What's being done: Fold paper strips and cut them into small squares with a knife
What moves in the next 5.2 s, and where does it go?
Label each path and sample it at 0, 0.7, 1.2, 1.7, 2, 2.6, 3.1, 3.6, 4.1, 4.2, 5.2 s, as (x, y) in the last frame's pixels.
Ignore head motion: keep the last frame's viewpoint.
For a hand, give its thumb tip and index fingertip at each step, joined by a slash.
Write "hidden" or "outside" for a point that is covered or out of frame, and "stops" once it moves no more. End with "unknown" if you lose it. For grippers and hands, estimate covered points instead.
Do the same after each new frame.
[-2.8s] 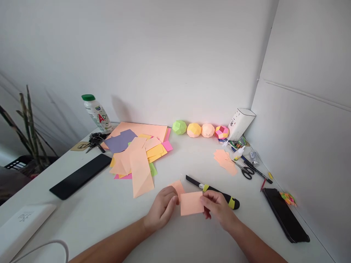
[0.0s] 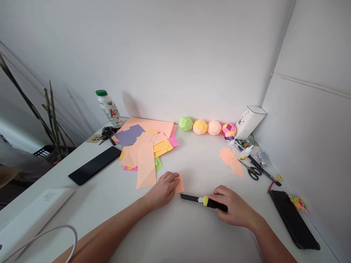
black and lime utility knife: (211, 202) (211, 201) (210, 207) (208, 207) (208, 206) (203, 195) (201, 189) (216, 194) (209, 191) stops
small folded peach paper: (178, 185) (180, 185) (180, 186) (181, 186) (182, 186) (182, 186) (182, 185) (179, 185) (181, 184) (181, 182) (227, 169)
left hand: (173, 186)/(181, 187) (176, 187)/(181, 188) (184, 209)/(188, 183) (185, 218)/(189, 181) (185, 219)/(188, 182) unknown
right hand: (221, 209)/(205, 199) (221, 207)/(206, 199) (220, 215)/(206, 203) (218, 216)/(206, 203) (216, 213)/(205, 201) (207, 201)/(200, 189) (204, 194)/(198, 183) (227, 199)/(208, 191) (216, 196)/(203, 187) (216, 196)/(203, 187) (231, 177)/(225, 169)

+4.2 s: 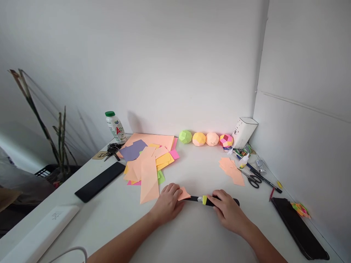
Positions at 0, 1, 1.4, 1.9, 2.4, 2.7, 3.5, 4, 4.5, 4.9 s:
black and lime utility knife: (211, 200) (212, 200) (212, 201) (229, 192) (235, 191) stops
small folded peach paper: (183, 194) (227, 177) hidden hidden hidden hidden hidden hidden hidden hidden
long peach paper strip: (149, 180) (149, 180) (147, 171) (149, 169) (168, 179) (179, 188) (192, 215) (195, 210) (194, 214) (193, 216)
left hand: (184, 201)/(184, 197) (174, 189)/(169, 174) (161, 183)/(152, 174) (151, 185)/(149, 182) (164, 179)/(165, 187) (175, 183)/(180, 179) (179, 205)/(182, 187) (183, 208)/(184, 188) (183, 208)/(183, 189) (182, 209)/(182, 192)
right hand: (218, 205)/(205, 197) (231, 185)/(225, 178) (220, 197)/(215, 187) (223, 189)/(217, 185) (194, 213)/(186, 198) (194, 186)/(192, 172) (204, 222)/(197, 227) (203, 211)/(200, 195) (204, 214)/(199, 214) (201, 214)/(197, 210)

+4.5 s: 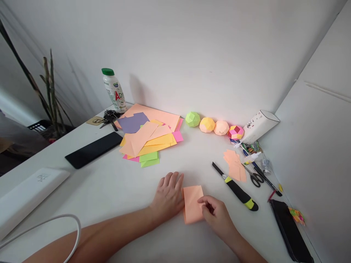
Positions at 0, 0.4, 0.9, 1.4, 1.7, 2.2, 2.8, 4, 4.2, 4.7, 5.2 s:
left hand: (181, 194)/(184, 176) (180, 195)/(182, 178) (189, 215)/(190, 206) (189, 218)/(190, 205) (191, 217)/(190, 201) (191, 216)/(189, 201) (192, 217)/(188, 203) (190, 221)/(192, 205) (190, 218)/(193, 202) (188, 213)/(189, 207) (196, 223)/(191, 208)
right hand: (202, 205)/(197, 204) (200, 204)/(195, 199) (200, 203)/(193, 198) (199, 203)/(194, 196) (199, 203)/(194, 197) (199, 203)/(194, 197) (198, 203)/(194, 194) stops

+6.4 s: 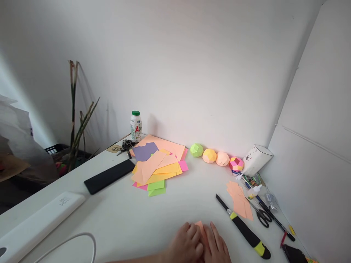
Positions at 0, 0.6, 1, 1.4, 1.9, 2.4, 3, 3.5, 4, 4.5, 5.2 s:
long peach paper strip: (201, 237) (203, 249) (199, 250) (198, 250) (198, 239) (201, 249) (193, 248) (190, 244) (190, 240) (195, 254) (190, 257)
left hand: (201, 250)/(195, 246) outside/(198, 244) outside/(191, 251) outside/(188, 253) outside/(191, 252) (198, 227)/(192, 244) (191, 228)/(185, 237) outside/(179, 257) outside/(180, 251) (186, 249)/(183, 249) (186, 228)/(178, 236)
right hand: (204, 247)/(199, 229) (215, 251)/(212, 235) outside outside (212, 253)/(210, 262) (208, 231)/(209, 222) (206, 257)/outside (201, 253)/(197, 260) (197, 235)/(194, 237) (211, 245)/(208, 249) (206, 259)/outside

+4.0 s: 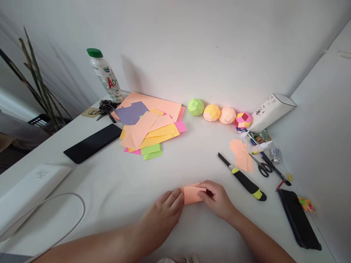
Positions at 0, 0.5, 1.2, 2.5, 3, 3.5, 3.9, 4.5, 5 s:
long peach paper strip: (192, 194) (197, 210) (192, 212) (186, 196) (186, 189) stops
left hand: (176, 214)/(184, 201) (187, 204)/(185, 204) (187, 188)/(180, 193) (178, 201)/(179, 195) (179, 205)/(177, 192) (188, 216)/(187, 196) (189, 216)/(187, 193) stops
right hand: (199, 191)/(196, 192) (214, 204)/(210, 208) (208, 213)/(199, 218) (195, 196)/(190, 198) (194, 183)/(190, 186) stops

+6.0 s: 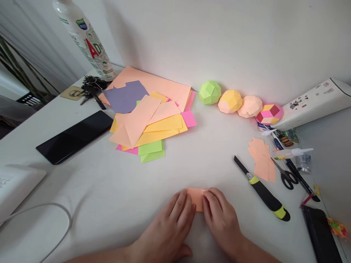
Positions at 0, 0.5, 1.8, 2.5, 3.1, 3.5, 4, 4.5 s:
long peach paper strip: (196, 199) (196, 200) (197, 199) (196, 200) (193, 238) (191, 230) (196, 238) (187, 216)
left hand: (195, 251)/(195, 205) (195, 252)/(195, 206) (183, 219)/(182, 222) (188, 204)/(184, 211) (193, 228)/(191, 230) (185, 213)/(178, 214) (196, 225)/(190, 227) (178, 203)/(172, 207)
right hand: (209, 199)/(202, 197) (209, 200)/(203, 199) (197, 211)/(193, 214) (201, 215)/(198, 220) (204, 230)/(201, 238) (229, 210)/(227, 218) (200, 224)/(200, 231) (224, 198)/(226, 203)

